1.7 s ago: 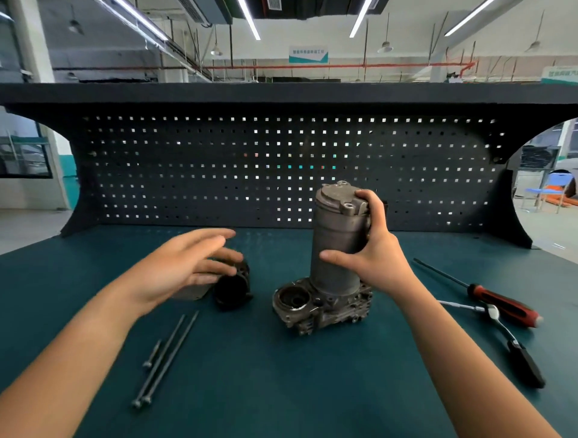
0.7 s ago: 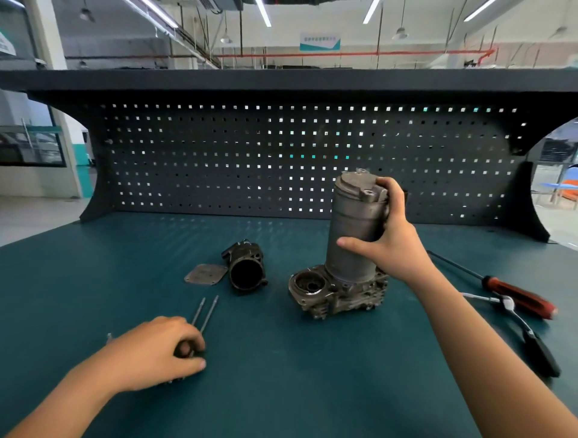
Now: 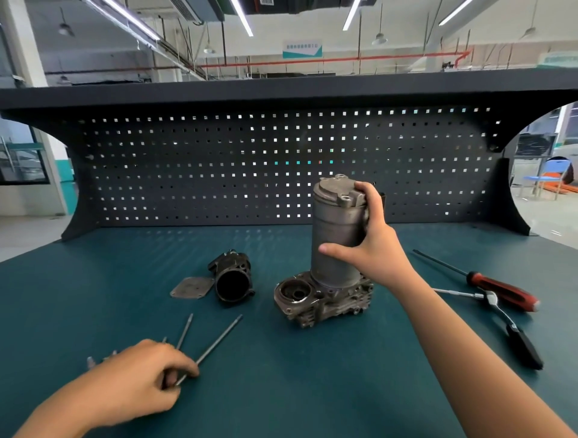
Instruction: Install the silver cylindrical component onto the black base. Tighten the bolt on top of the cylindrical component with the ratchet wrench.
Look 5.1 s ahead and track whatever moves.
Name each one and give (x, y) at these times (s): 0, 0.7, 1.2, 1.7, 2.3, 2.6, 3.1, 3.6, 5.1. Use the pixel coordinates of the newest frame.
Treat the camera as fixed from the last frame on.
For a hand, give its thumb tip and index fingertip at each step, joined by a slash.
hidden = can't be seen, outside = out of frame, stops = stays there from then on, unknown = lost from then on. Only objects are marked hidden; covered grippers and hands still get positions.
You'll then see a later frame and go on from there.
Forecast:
long steel bolt: (209, 351) (211, 332) (207, 308) (216, 247) (324, 117) (321, 121) (343, 119) (352, 133) (341, 240)
long steel bolt: (181, 340) (247, 344) stops
left hand: (183, 387)/(202, 393) (189, 344)/(183, 341) (165, 294)/(171, 291) (165, 207)/(167, 210) (302, 36)/(307, 38) (302, 46)/(306, 48) (345, 35)/(353, 65) (369, 63)/(369, 75) (352, 180)/(357, 177)
right hand: (318, 249)/(349, 183) (318, 250)/(348, 184) (318, 247)/(349, 182) (318, 247)/(349, 182) (318, 249)/(348, 184) (318, 249)/(348, 183) (318, 248)/(348, 182) (318, 248)/(348, 181) (343, 230)/(348, 182)

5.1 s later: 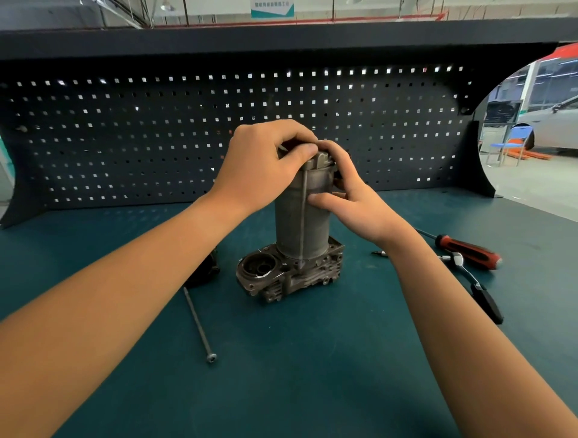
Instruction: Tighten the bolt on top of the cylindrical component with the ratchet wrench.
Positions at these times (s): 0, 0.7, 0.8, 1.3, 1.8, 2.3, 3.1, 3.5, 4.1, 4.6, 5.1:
long steel bolt: (303, 208) (301, 207) (301, 206) (302, 206) (302, 205) (300, 205) (279, 207) stops
left hand: (311, 137)/(318, 134) (313, 138)/(317, 136) (312, 138)/(316, 140) (312, 140)/(316, 140) (306, 160)/(306, 136) (309, 199)/(272, 122) (298, 193)/(276, 140) (302, 192)/(291, 126) (303, 192)/(301, 139) (305, 188)/(306, 137) (309, 183)/(303, 141)
right hand: (306, 196)/(309, 141) (294, 212)/(311, 138) (294, 210)/(311, 139) (295, 212)/(311, 139) (294, 215)/(310, 141) (295, 214)/(359, 122) (278, 226)/(302, 201) (282, 227)/(340, 143) (286, 204)/(315, 143) (287, 203)/(317, 143) (307, 221)/(327, 157)

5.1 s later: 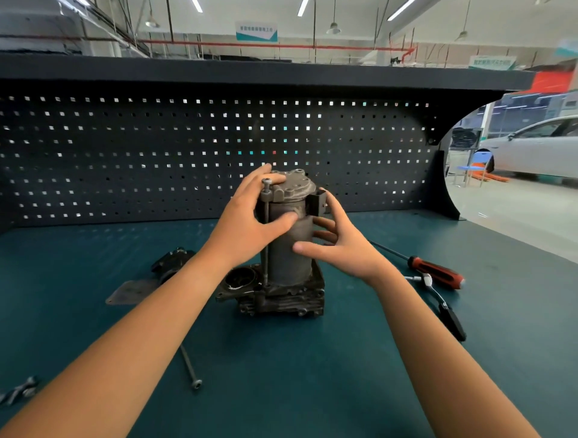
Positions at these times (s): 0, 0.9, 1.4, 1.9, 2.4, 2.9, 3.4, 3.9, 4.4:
silver cylindrical motor with dark base: (286, 250) (290, 250) (290, 250) (286, 253) (287, 261) (288, 261) (284, 264) (283, 272) (287, 295)
long steel bolt: (266, 236) (270, 238) (269, 240) (266, 247) (268, 256) (268, 255) (262, 282) (260, 307) (258, 354)
left hand: (294, 213)/(289, 176) (295, 215)/(249, 161) (295, 214)/(253, 157) (291, 226)/(245, 157) (293, 253)/(239, 172) (294, 263)/(252, 179) (276, 242)/(279, 240) (277, 281)/(275, 251) (274, 335)/(269, 268)
right hand: (293, 249)/(310, 188) (439, 303)/(454, 318) (349, 226)/(350, 214) (298, 202)/(290, 180) (301, 227)/(319, 230) (294, 211)/(313, 260) (291, 226)/(321, 265) (289, 281)/(302, 303) (284, 342)/(305, 349)

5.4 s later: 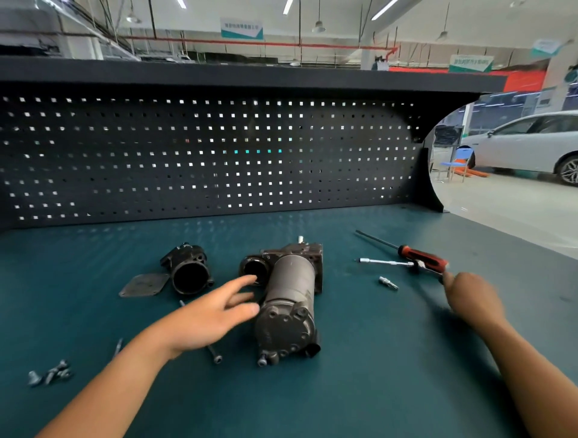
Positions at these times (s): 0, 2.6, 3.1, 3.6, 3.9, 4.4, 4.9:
ratchet wrench with black handle: (437, 274) hidden outside (200, 333) (204, 356) (195, 369) (185, 369)
socket bit with black tip: (363, 260) hidden hidden (400, 271) hidden hidden hidden
silver socket bit: (388, 283) (388, 283) (388, 283) (388, 283) (370, 276) (331, 262) (295, 259)

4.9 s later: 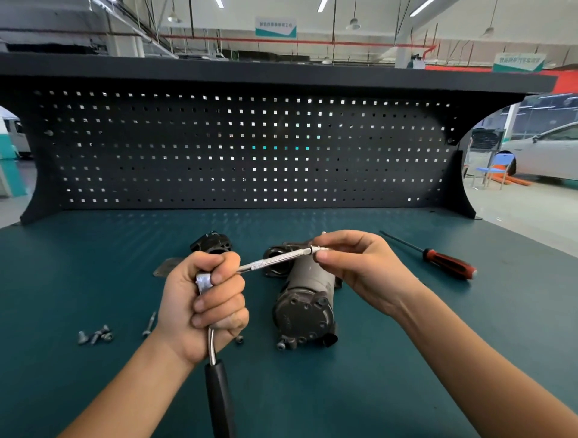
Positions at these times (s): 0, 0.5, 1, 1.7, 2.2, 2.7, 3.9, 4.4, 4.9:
long steel bolt: (238, 339) (238, 339) (238, 339) (238, 339) (208, 319) (215, 358) hidden hidden hidden
ratchet wrench with black handle: (211, 343) (206, 345) (207, 353) (139, 375) (128, 392) (136, 387) (133, 383) stops
silver socket bit: (320, 249) (322, 251) (325, 252) (237, 295) (198, 326) (203, 310) stops
left hand: (240, 258)/(231, 267) (238, 259)/(226, 268) (242, 267)/(229, 276) (233, 344)/(232, 307) (207, 367)/(196, 347) (200, 407)/(194, 368) unknown
right hand: (320, 261)/(314, 247) (319, 266)/(315, 251) (319, 269)/(310, 255) (338, 292)/(334, 288) (231, 345)/(225, 327) (223, 373)/(243, 361) unknown

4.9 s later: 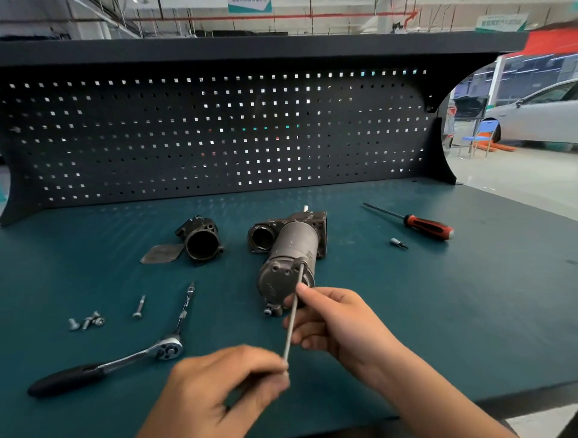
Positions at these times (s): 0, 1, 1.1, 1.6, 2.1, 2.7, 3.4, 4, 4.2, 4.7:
silver cylindrical motor with dark base: (293, 256) (295, 253) (295, 252) (293, 252) (294, 255) (293, 252) (292, 251) (283, 226) (286, 213) (294, 209)
long steel bolt: (267, 311) hidden hidden hidden (267, 313) (269, 312) (269, 312) (266, 258) (266, 230) (274, 199)
long steel bolt: hidden (308, 246) (308, 245) (307, 244) (306, 241) (304, 239) (302, 237) (294, 184) (291, 141) (311, 131)

